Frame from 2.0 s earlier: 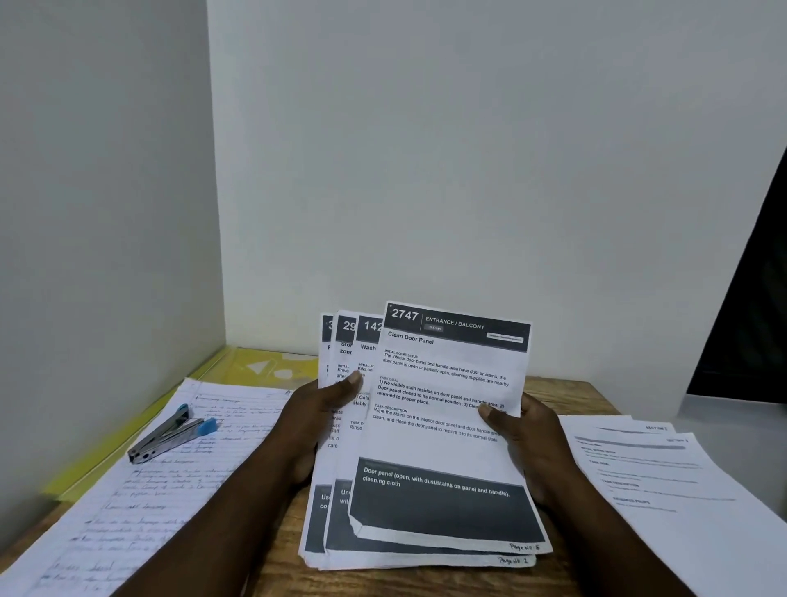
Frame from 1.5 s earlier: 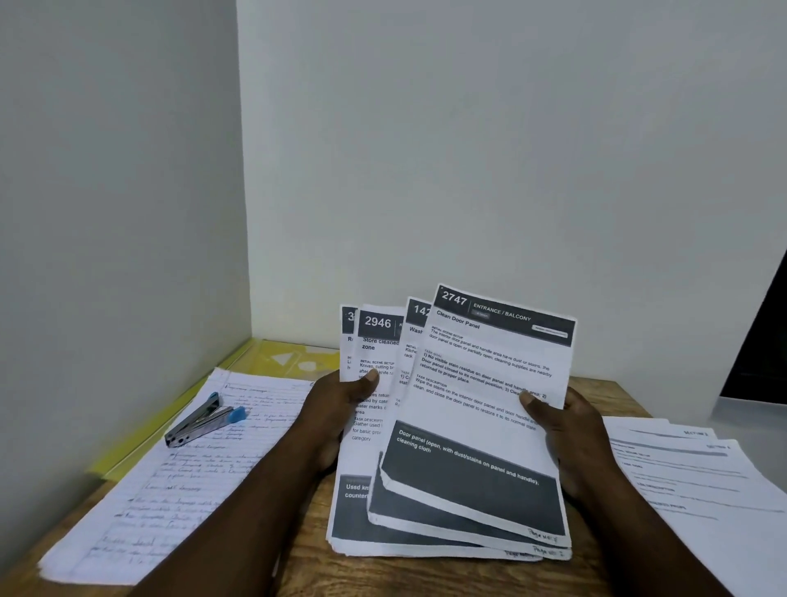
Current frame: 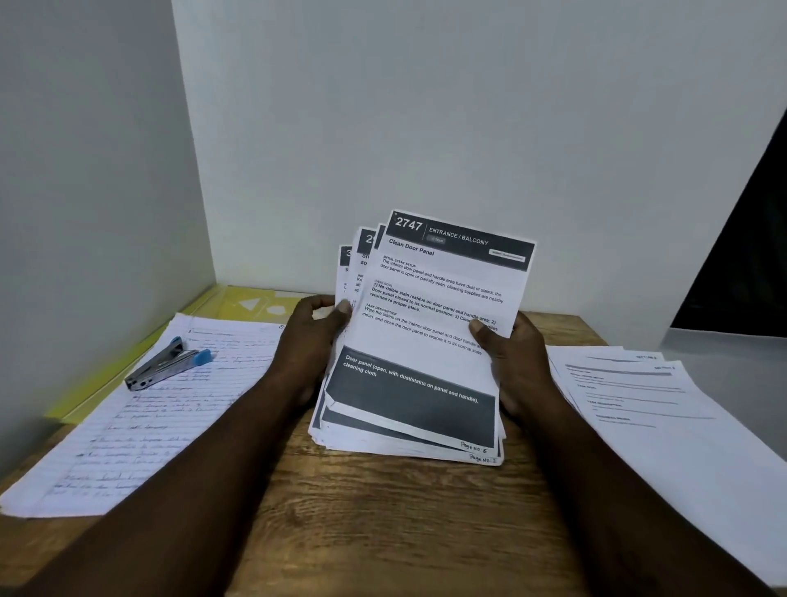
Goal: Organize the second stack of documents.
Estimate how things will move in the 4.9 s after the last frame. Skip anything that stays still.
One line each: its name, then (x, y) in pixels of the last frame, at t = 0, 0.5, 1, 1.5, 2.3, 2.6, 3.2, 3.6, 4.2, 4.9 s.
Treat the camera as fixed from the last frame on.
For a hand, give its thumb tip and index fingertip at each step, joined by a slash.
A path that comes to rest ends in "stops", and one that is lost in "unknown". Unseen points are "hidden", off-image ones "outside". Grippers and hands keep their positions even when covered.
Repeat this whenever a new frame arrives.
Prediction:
stack of printed task sheets topped by 2747: (424, 338) (405, 329) (377, 306) (351, 286) (348, 283) (347, 283) (347, 283) (344, 281) stops
left hand: (350, 299)/(343, 298) (363, 327)/(366, 312) (352, 321)/(351, 303) (331, 307)/(326, 295) stops
right hand: (468, 329)/(476, 311) (456, 333)/(466, 316) (449, 357)/(453, 329) (454, 352)/(456, 345) (465, 330)/(463, 351) (454, 348)/(460, 344) (473, 325)/(464, 351) (459, 336)/(461, 349) (450, 353)/(462, 352) (475, 331)/(476, 333)

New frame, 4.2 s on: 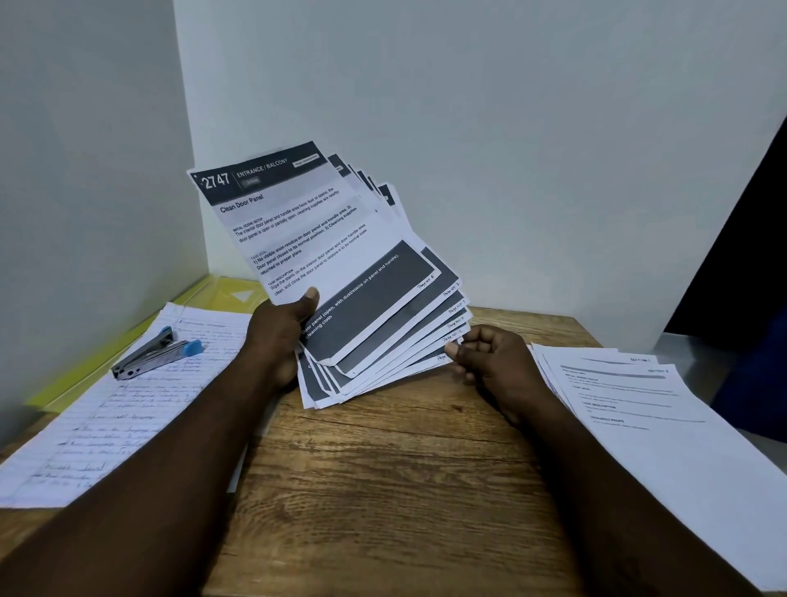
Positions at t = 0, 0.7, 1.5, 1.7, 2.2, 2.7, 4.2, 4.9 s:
stack of printed task sheets topped by 2747: (332, 271) (335, 268) (375, 344) (379, 357) (370, 353) (351, 358) (325, 358) (366, 402)
printed sheet 2384 'Wash cups': hidden hidden hidden hidden hidden hidden (495, 266) (345, 296)
left hand: (318, 294)/(316, 285) (321, 295)/(320, 286) (342, 338)/(321, 321) (333, 340)/(304, 291) (438, 400)/(435, 348) (465, 402)/(453, 317) (449, 366)/(445, 364) (306, 299)/(305, 281)
right hand: (445, 349)/(456, 348) (470, 327)/(471, 329) (462, 351)/(465, 348) (458, 357)/(467, 338) (458, 358)/(457, 339) (460, 356)/(450, 339) (584, 285)/(597, 282) (458, 322)/(458, 324)

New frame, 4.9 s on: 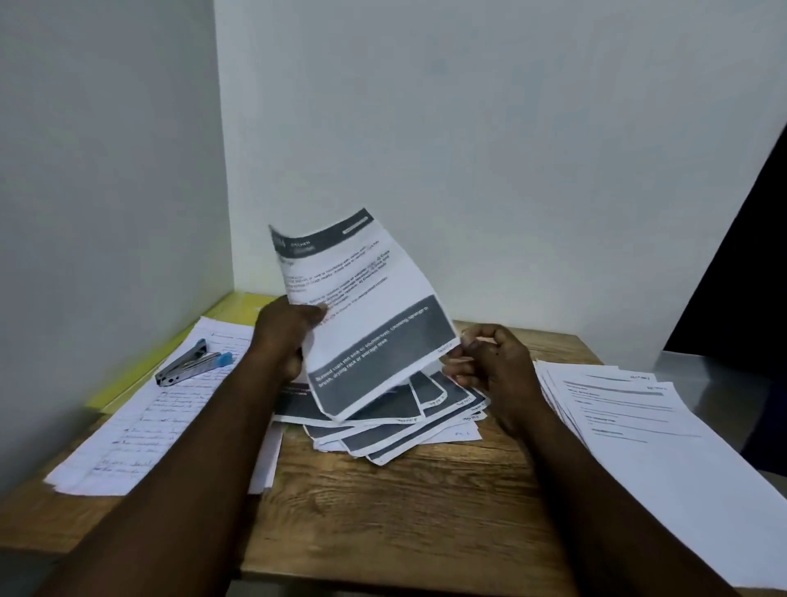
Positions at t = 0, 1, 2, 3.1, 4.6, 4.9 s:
stack of printed task sheets topped by 2747: (381, 412) (387, 429) (383, 442) (383, 442) (385, 423) (399, 403)
printed sheet 2384 'Wash cups': (363, 314) (337, 368) (357, 374) (357, 319) (341, 323) (333, 314)
printed task sheet with dark bands: hidden (421, 374) (452, 385) (442, 293) hidden hidden
left hand: (327, 316)/(326, 300) (304, 356)/(298, 339) (326, 353)/(321, 338) (325, 320)/(320, 302) (315, 336)/(316, 322) (313, 326)/(312, 316)
right hand: (466, 340)/(466, 341) (434, 392)/(434, 380) (467, 363)/(478, 356) (462, 341)/(454, 339) (416, 392)/(432, 372) (440, 370)/(452, 351)

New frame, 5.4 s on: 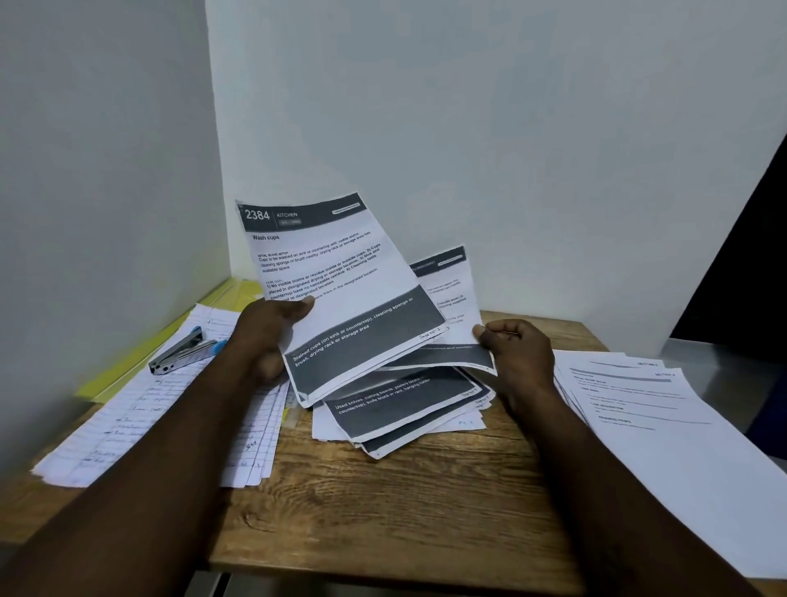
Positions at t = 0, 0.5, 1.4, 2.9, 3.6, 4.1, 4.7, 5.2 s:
stack of printed task sheets topped by 2747: (416, 375) (394, 415) (373, 417) (363, 413) (358, 413) (357, 411) (351, 418) (351, 418)
printed sheet 2384 'Wash cups': (338, 295) (357, 314) (360, 312) (351, 306) stops
printed sheet 3791: hidden hidden hidden hidden (437, 419) (456, 399) (467, 379) (467, 395)
left hand: (315, 307)/(319, 300) (328, 323)/(333, 313) (330, 322)/(334, 310) (323, 314)/(325, 303) (324, 319)/(326, 307) (326, 317)/(328, 304) stops
right hand: (476, 328)/(488, 330) (460, 340)/(461, 339) (459, 353)/(459, 369) (431, 363)/(428, 361) (434, 385)/(453, 391) (457, 370)/(459, 385) (479, 349)/(465, 361) (464, 370)/(462, 374)

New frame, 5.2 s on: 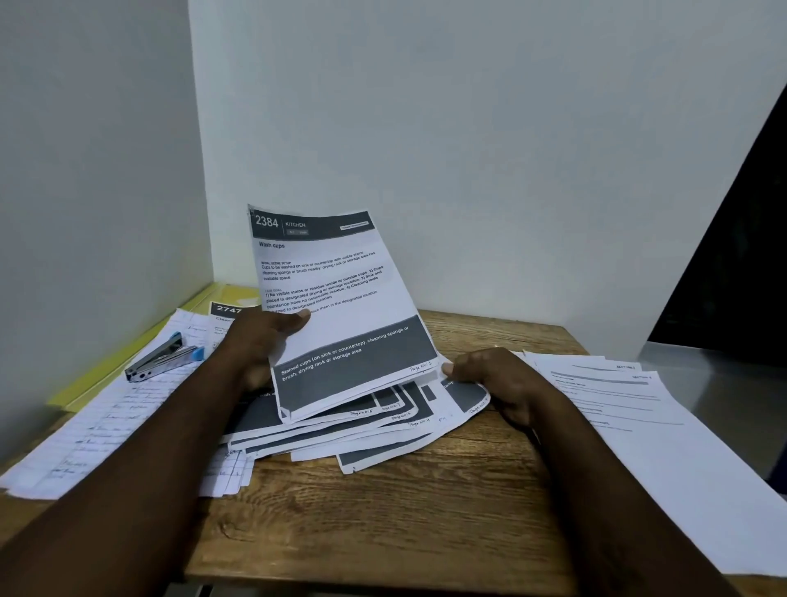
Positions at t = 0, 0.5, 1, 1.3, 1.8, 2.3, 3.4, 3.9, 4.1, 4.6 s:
printed sheet 2384 'Wash cups': (334, 310) (339, 309) (347, 297) (346, 309) (343, 317) (355, 312) (393, 292) (385, 290) (380, 295) (366, 302)
printed sheet 3791: (450, 400) (478, 268) (514, 281) (470, 315) (457, 288) (441, 309) hidden hidden hidden hidden
left hand: (310, 318)/(312, 308) (309, 318)/(315, 304) (314, 314)/(324, 297) (312, 321)/(321, 307) (314, 321)/(316, 309) (322, 324)/(329, 316) (319, 307)/(316, 289) (320, 313)/(318, 296) (316, 318)/(314, 306) (303, 323)/(298, 313)
right hand: (447, 374)/(445, 379) (550, 301)/(548, 296) (553, 307)/(556, 312) (498, 348)/(503, 342) (504, 331)/(499, 315) (458, 336)/(450, 320) (441, 336)/(446, 324) (439, 336)/(445, 325) (442, 341)/(448, 329) (430, 345)/(435, 342)

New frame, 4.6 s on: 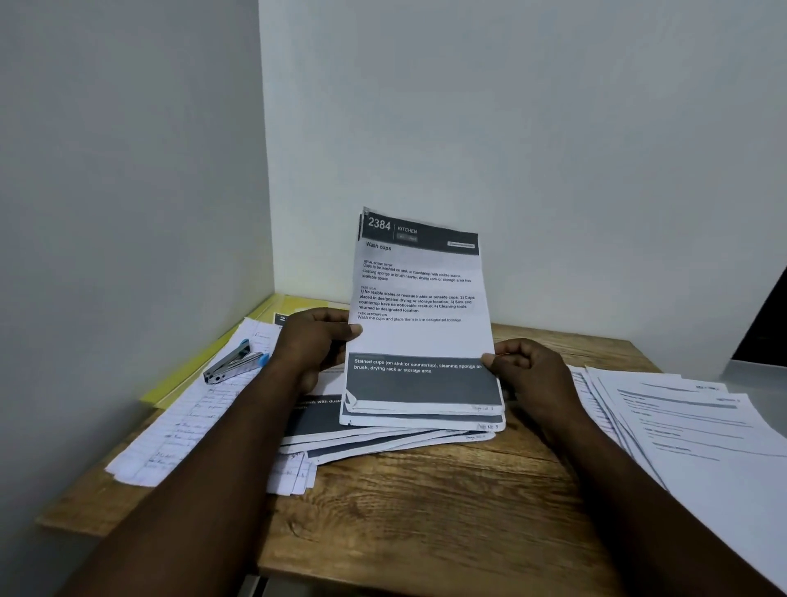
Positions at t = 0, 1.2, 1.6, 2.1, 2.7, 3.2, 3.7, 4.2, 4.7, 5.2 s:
stack of printed task sheets topped by 2747: (332, 421) (422, 408) (429, 407) (449, 414) (450, 402) (454, 395) (474, 410) (464, 429) stops
printed sheet 2384 'Wash cups': (421, 314) (347, 318) (349, 317) (370, 319) (364, 322) (370, 322) (386, 326) (411, 317) (415, 311) (413, 305)
printed sheet 2659: hidden hidden hidden hidden hidden hidden (486, 357) (514, 336) (574, 278) (529, 287)
left hand: (359, 334)/(354, 324) (287, 340)/(279, 331) (290, 343)/(281, 333) (309, 345)/(302, 336) (305, 347)/(299, 336) (310, 346)/(304, 336) (322, 348)/(319, 340) (347, 339)/(343, 328) (356, 341)/(353, 330) (357, 333)/(354, 322)
right hand: (486, 358)/(491, 356) (444, 413)/(457, 390) (448, 411)/(460, 391) (464, 451)/(482, 422) (452, 374)/(492, 401) (475, 375)/(499, 381) (500, 386)/(520, 385) (551, 327)/(553, 333) (654, 318)/(653, 321) (571, 320)/(564, 322)

